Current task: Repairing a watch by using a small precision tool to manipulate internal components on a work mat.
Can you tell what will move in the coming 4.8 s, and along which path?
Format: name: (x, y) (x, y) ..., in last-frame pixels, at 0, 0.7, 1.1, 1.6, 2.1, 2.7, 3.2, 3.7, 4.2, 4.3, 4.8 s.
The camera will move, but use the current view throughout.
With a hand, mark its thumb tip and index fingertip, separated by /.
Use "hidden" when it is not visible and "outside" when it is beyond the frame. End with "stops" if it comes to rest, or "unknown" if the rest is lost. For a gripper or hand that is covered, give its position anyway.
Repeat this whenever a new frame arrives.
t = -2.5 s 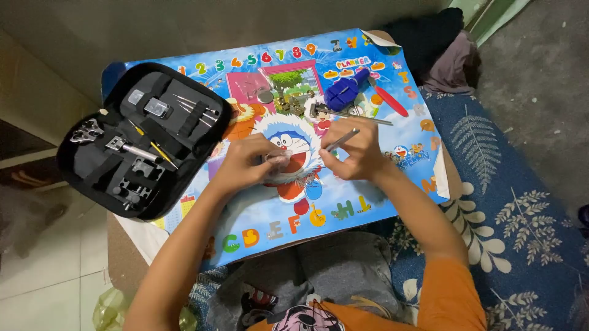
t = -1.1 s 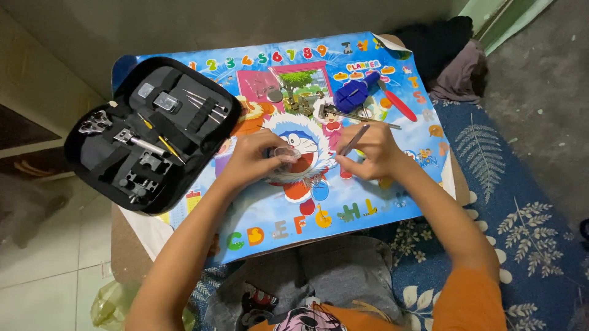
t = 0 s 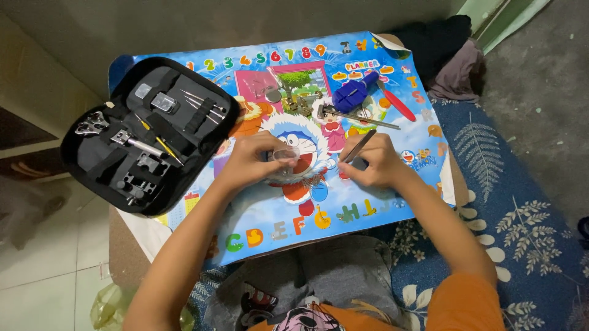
metal tweezers: (357, 148) (354, 164) (352, 164) (355, 164) (352, 158) (353, 153) (352, 139) (349, 156) (346, 160) (346, 159) (351, 155)
right hand: (338, 163)/(345, 165) (333, 169)/(335, 167) (333, 168)/(334, 167) (332, 169)/(333, 168) (333, 164)/(333, 163) (332, 152)/(323, 150) (327, 146)/(321, 143) (331, 165)/(329, 165) (331, 168)/(328, 169) (331, 169)/(328, 170) (332, 161)/(330, 166)

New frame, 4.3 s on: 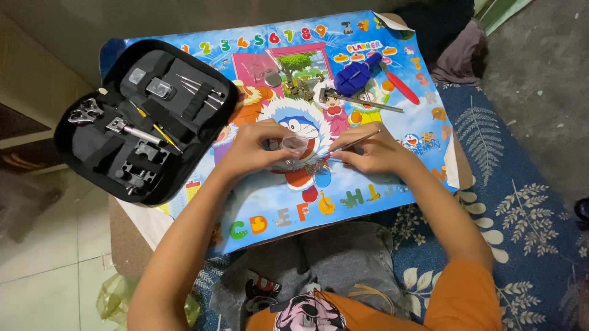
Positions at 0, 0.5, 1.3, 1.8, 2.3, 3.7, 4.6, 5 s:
metal tweezers: (352, 143) (357, 138) (360, 121) (346, 143) (344, 143) (349, 134) (334, 115) (328, 122)
right hand: (337, 153)/(333, 154) (337, 145)/(335, 150) (336, 139)/(333, 141) (331, 156)/(330, 157) (331, 155)/(329, 158) (331, 151)/(332, 159) (309, 132)/(309, 139) (307, 135)/(307, 141)

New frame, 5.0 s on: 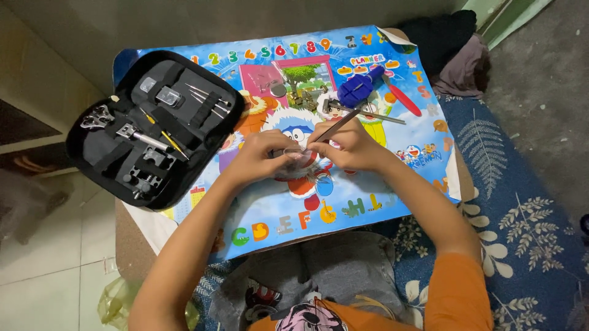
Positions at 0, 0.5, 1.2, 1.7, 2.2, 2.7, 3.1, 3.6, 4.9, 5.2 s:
metal tweezers: (332, 131) (331, 131) (364, 125) (365, 155) (356, 156) (329, 159) (337, 158) (337, 163) (338, 155) (336, 154)
small clear plastic container: (297, 154) (294, 153) (293, 152) (287, 147) (287, 147) (289, 150) (287, 144) stops
left hand: (299, 157)/(300, 153) (298, 154)/(298, 155) (299, 152)/(297, 152) (292, 142)/(288, 152) (292, 140)/(285, 154) (297, 147)/(296, 150) (289, 142)/(291, 142) (291, 143)/(293, 139) (295, 154)/(294, 140) (295, 154)/(295, 140)
right hand: (311, 143)/(312, 149) (310, 143)/(309, 148) (335, 139)/(338, 146) (341, 163)/(349, 172) (337, 165)/(341, 169) (314, 168)/(316, 171) (320, 168)/(322, 170) (322, 171)/(321, 171) (322, 162)/(321, 164) (317, 162)/(319, 164)

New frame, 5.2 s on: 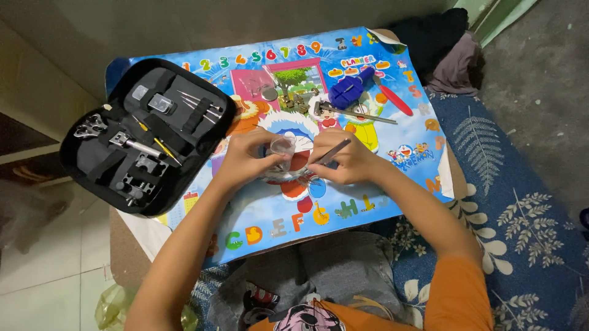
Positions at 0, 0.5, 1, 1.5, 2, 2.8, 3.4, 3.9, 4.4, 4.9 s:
metal tweezers: (327, 157) (320, 165) (322, 160) (321, 162) (319, 165) (341, 135) (323, 162) (326, 153) (348, 141) (351, 137)
small clear plastic container: (282, 147) (280, 148) (281, 149) (280, 150) (281, 149) (287, 163) stops
left hand: (287, 158)/(286, 144) (287, 159)/(285, 145) (286, 159)/(285, 144) (286, 160)/(285, 146) (288, 161)/(286, 147) (291, 175)/(292, 162) stops
right hand: (308, 165)/(311, 167) (304, 174)/(307, 170) (304, 167)/(310, 165) (303, 166)/(310, 168) (305, 166)/(311, 171) (314, 142)/(319, 155) (310, 162)/(317, 165) (312, 157)/(316, 163) (320, 144)/(313, 146) (323, 147)/(325, 154)

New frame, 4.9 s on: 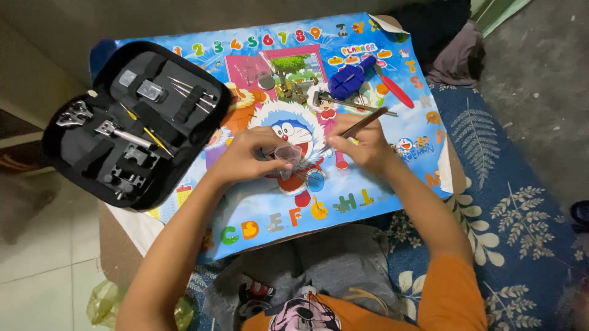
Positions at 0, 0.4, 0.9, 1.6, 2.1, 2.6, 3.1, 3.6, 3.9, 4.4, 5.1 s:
metal tweezers: (354, 129) (334, 150) (334, 151) (336, 149) (348, 135) (350, 137) (332, 152) (351, 141) (346, 137) (352, 126) (323, 156)
right hand: (326, 139)/(327, 147) (317, 160)/(319, 159) (319, 161)/(317, 158) (320, 158)/(318, 159) (328, 143)/(322, 148) (325, 149)/(322, 151) (315, 163)/(316, 161) (324, 158)/(323, 162) (324, 146)/(318, 156) (336, 126)/(328, 137) (305, 155)/(309, 158)

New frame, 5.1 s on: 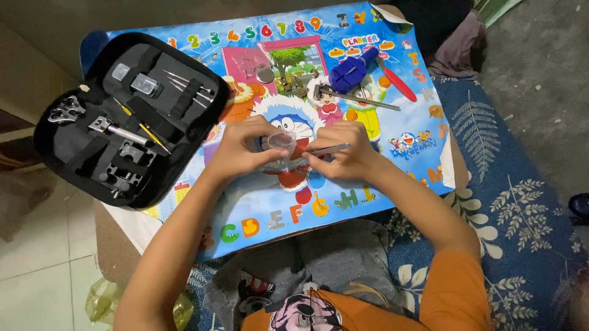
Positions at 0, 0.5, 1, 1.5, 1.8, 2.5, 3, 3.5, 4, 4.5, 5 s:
metal tweezers: (324, 151) (324, 152) (340, 138) (347, 142) (351, 171) (269, 282) (265, 275) (266, 263) (300, 274) (263, 230) (250, 226)
right hand: (305, 150)/(310, 152) (309, 149)/(313, 154) (318, 135)/(319, 144) (321, 138)/(314, 138) (319, 168)/(307, 157) (288, 318)/outside (298, 272)/(294, 304) (328, 255)/(315, 263) (257, 268)/(240, 257) (247, 238)/(235, 239) (240, 238)/(227, 237)

